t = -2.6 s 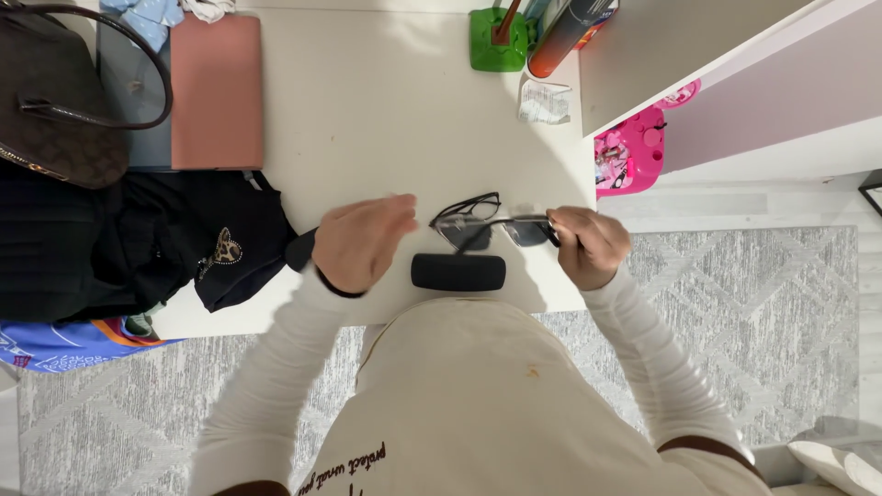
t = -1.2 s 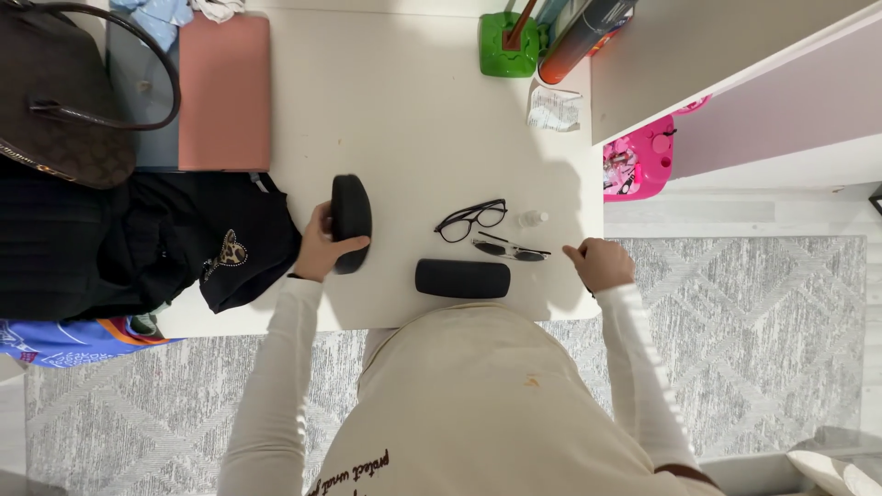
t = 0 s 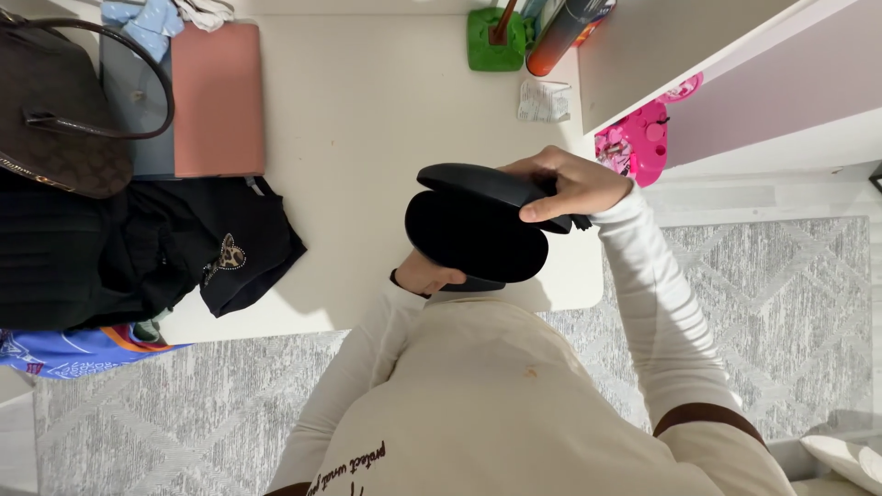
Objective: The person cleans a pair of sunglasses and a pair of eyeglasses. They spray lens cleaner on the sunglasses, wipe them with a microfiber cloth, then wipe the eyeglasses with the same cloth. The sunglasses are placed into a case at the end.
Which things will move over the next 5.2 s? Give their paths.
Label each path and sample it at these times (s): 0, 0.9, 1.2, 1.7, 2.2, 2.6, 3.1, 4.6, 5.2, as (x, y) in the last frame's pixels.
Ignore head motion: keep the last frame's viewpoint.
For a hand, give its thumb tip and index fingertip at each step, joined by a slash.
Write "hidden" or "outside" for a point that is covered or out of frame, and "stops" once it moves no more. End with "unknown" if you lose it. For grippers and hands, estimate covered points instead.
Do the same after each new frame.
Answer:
metal-framed sunglasses: hidden hidden hidden (536, 225) (470, 199) (474, 202) (464, 203) (462, 217) (463, 229)
large rounded black glasses case: (482, 220) (440, 220) (448, 213) (440, 184) (460, 181) (460, 185) (461, 196) (463, 210) (464, 217)
black microfiber cloth: (582, 220) (565, 245) (557, 249) (543, 283) (465, 246) (463, 242) (545, 234) (527, 260) (528, 261)
left hand: (460, 276)/(462, 222) (383, 200)/(396, 184) (387, 200)/(402, 183) (386, 189)/(392, 168) (430, 206)/(415, 181) (432, 206)/(420, 182) (421, 194)/(418, 172) (426, 245)/(414, 185) (427, 242)/(419, 192)
right hand: (525, 220)/(494, 196) (526, 251)/(520, 246) (525, 252)/(523, 259) (524, 237)/(526, 237) (469, 191)/(464, 204) (466, 197)/(459, 201) (543, 167)/(526, 165) (509, 227)/(516, 172) (514, 225)/(519, 181)

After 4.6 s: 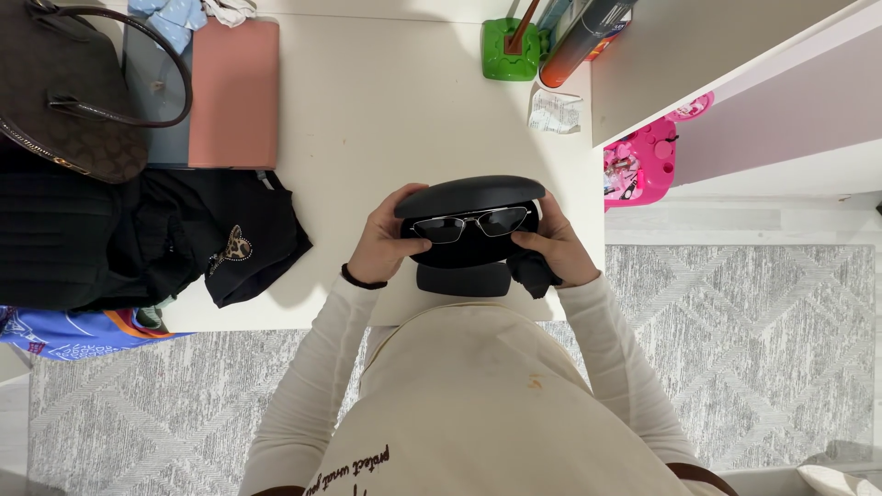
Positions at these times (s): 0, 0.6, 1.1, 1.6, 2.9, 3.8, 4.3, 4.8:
large rounded black glasses case: (471, 218) (471, 223) (468, 225) (468, 225) (397, 181) (402, 175) stops
black-framed eyeglasses: (484, 211) (484, 211) (484, 211) (484, 211) (484, 211) (479, 219) (473, 223) (447, 197)
black microfiber cloth: (533, 271) (534, 272) (538, 273) (531, 273) (571, 256) (542, 267) (543, 257) (543, 257)
left hand: (433, 251)/(425, 190) (435, 248)/(429, 198) (434, 237)/(431, 206) (432, 257)/(444, 209) (379, 206)/(367, 178) (462, 220)/(456, 228) (457, 225)/(453, 230) (464, 209)/(460, 223)
right hand: (517, 238)/(526, 183) (522, 235)/(529, 192) (533, 239)/(530, 195) (518, 254)/(522, 195) (574, 220)/(570, 231) (550, 251)/(552, 254) (502, 262)/(510, 271) (465, 217)/(478, 197)

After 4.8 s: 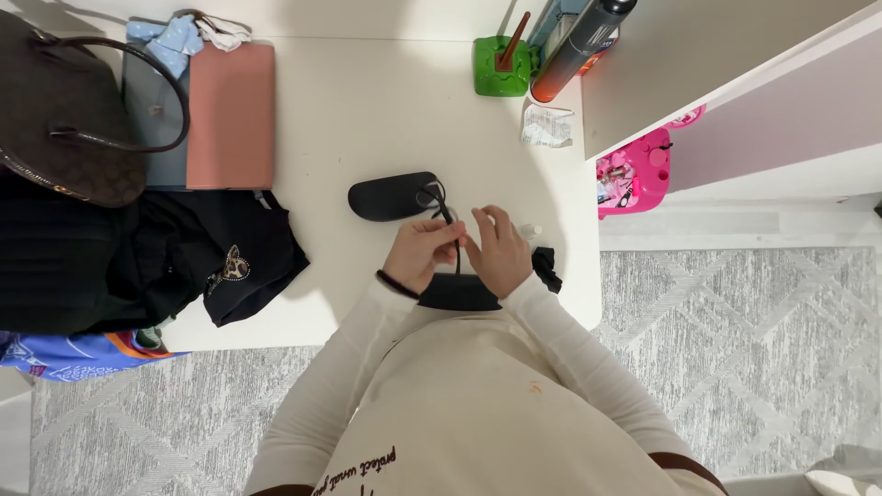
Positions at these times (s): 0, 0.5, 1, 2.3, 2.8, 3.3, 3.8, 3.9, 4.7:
black-framed eyeglasses: (445, 218) (446, 221) (494, 232) (481, 241) (484, 241) (498, 232) (484, 214) (483, 211) (471, 220)
small clear spray bottle: (531, 231) (531, 231) (531, 231) (531, 231) (531, 231) (531, 231) (546, 257) (552, 266) hidden
left hand: (463, 223)/(459, 236) (440, 225)/(450, 231) (384, 209)/(410, 200) (452, 269)/(449, 210) (427, 249)/(430, 233) (432, 221)/(436, 222) (417, 219)/(417, 205) (418, 217)/(418, 202) (412, 219)/(411, 207)
right hand: (464, 231)/(477, 210) (460, 238)/(460, 225) (583, 187)/(564, 198) (528, 199)/(524, 190) (525, 202)/(520, 187) (517, 248)/(549, 205) (554, 256)/(545, 213) (560, 269)/(550, 211) (562, 234)/(532, 202)

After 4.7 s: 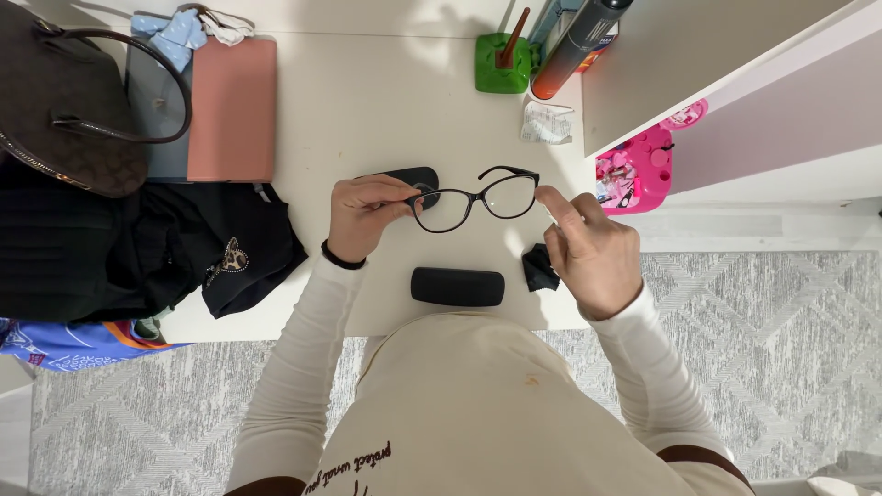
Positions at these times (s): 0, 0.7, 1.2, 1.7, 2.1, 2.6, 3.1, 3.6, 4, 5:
black-framed eyeglasses: (475, 200) (479, 200) (505, 192) (441, 186) (441, 185) (464, 189) (468, 187) (471, 186) (499, 192) (500, 157)
small clear spray bottle: hidden hidden (502, 239) (517, 202) (503, 206) (503, 206) (503, 206) (503, 206) hidden hidden
black microfiber cloth: (540, 267) (540, 267) (540, 267) (540, 267) (540, 267) (537, 261) (559, 215) (540, 232) (527, 149) (479, 218)
left hand: (416, 207)/(415, 194) (421, 209)/(419, 196) (448, 203)/(446, 189) (399, 193)/(393, 182) (394, 193)/(386, 186) (411, 195)/(403, 190) (414, 192)/(409, 188) (419, 193)/(414, 186) (453, 210)/(447, 199) (448, 239)/(465, 256)
right hand: (565, 219)/(536, 186) (564, 220)/(534, 193) (516, 237)/(489, 207) (500, 209)/(513, 199) (529, 218)/(541, 203) (541, 255)/(556, 259) (597, 205)/(599, 219) (579, 188)/(583, 199) (555, 121)/(567, 139) (493, 198)/(484, 201)

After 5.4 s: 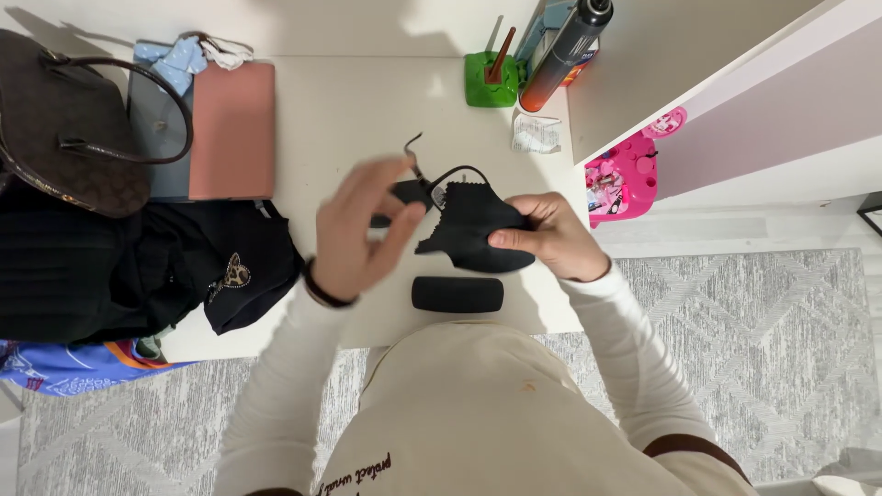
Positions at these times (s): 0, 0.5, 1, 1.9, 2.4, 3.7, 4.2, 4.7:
black-framed eyeglasses: (466, 197) (468, 220) (471, 213) (481, 198) (463, 204) (450, 197) (442, 197) (457, 215)
black microfiber cloth: (475, 227) (487, 244) (495, 246) (520, 243) (499, 249) (470, 258) (470, 251) (487, 247)
left hand: (420, 212)/(416, 203) (421, 235)/(417, 232) (422, 215)/(416, 218) (430, 210)/(431, 201) (469, 225)/(471, 210) (458, 218)/(452, 235) (443, 204)/(451, 207) (456, 223)/(465, 218)
right hand: (490, 243)/(497, 237) (502, 234)/(503, 223) (500, 230)/(517, 243) (532, 229)/(549, 247) (513, 236)/(532, 254) (469, 243)/(497, 260) (458, 259)/(487, 261) (464, 237)/(478, 240)

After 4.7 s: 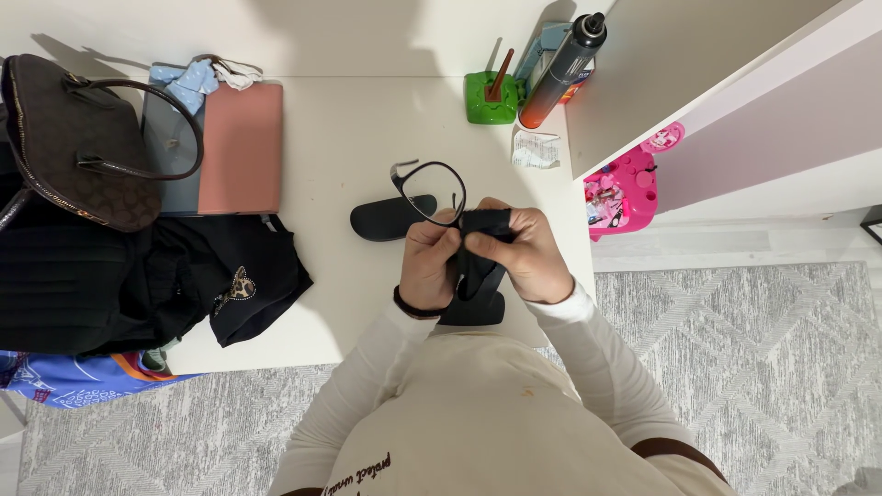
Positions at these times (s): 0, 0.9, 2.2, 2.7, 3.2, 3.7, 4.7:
black-framed eyeglasses: (455, 223) (453, 219) (454, 219) (434, 212) (452, 224) (447, 219) (490, 231)
black microfiber cloth: (482, 252) (481, 242) (478, 252) (475, 261) (482, 263) (470, 265) (536, 172)
left hand: (455, 231)/(463, 227) (452, 224)/(464, 229) (457, 224)/(468, 228) (430, 217)/(446, 222) (453, 230)/(467, 236) (442, 224)/(453, 233) (487, 232)/(495, 244)
right hand: (462, 244)/(475, 247) (462, 233)/(468, 238) (458, 244)/(481, 255) (466, 267)/(481, 269) (477, 245)/(496, 256) (453, 268)/(476, 276) (559, 188)/(541, 182)

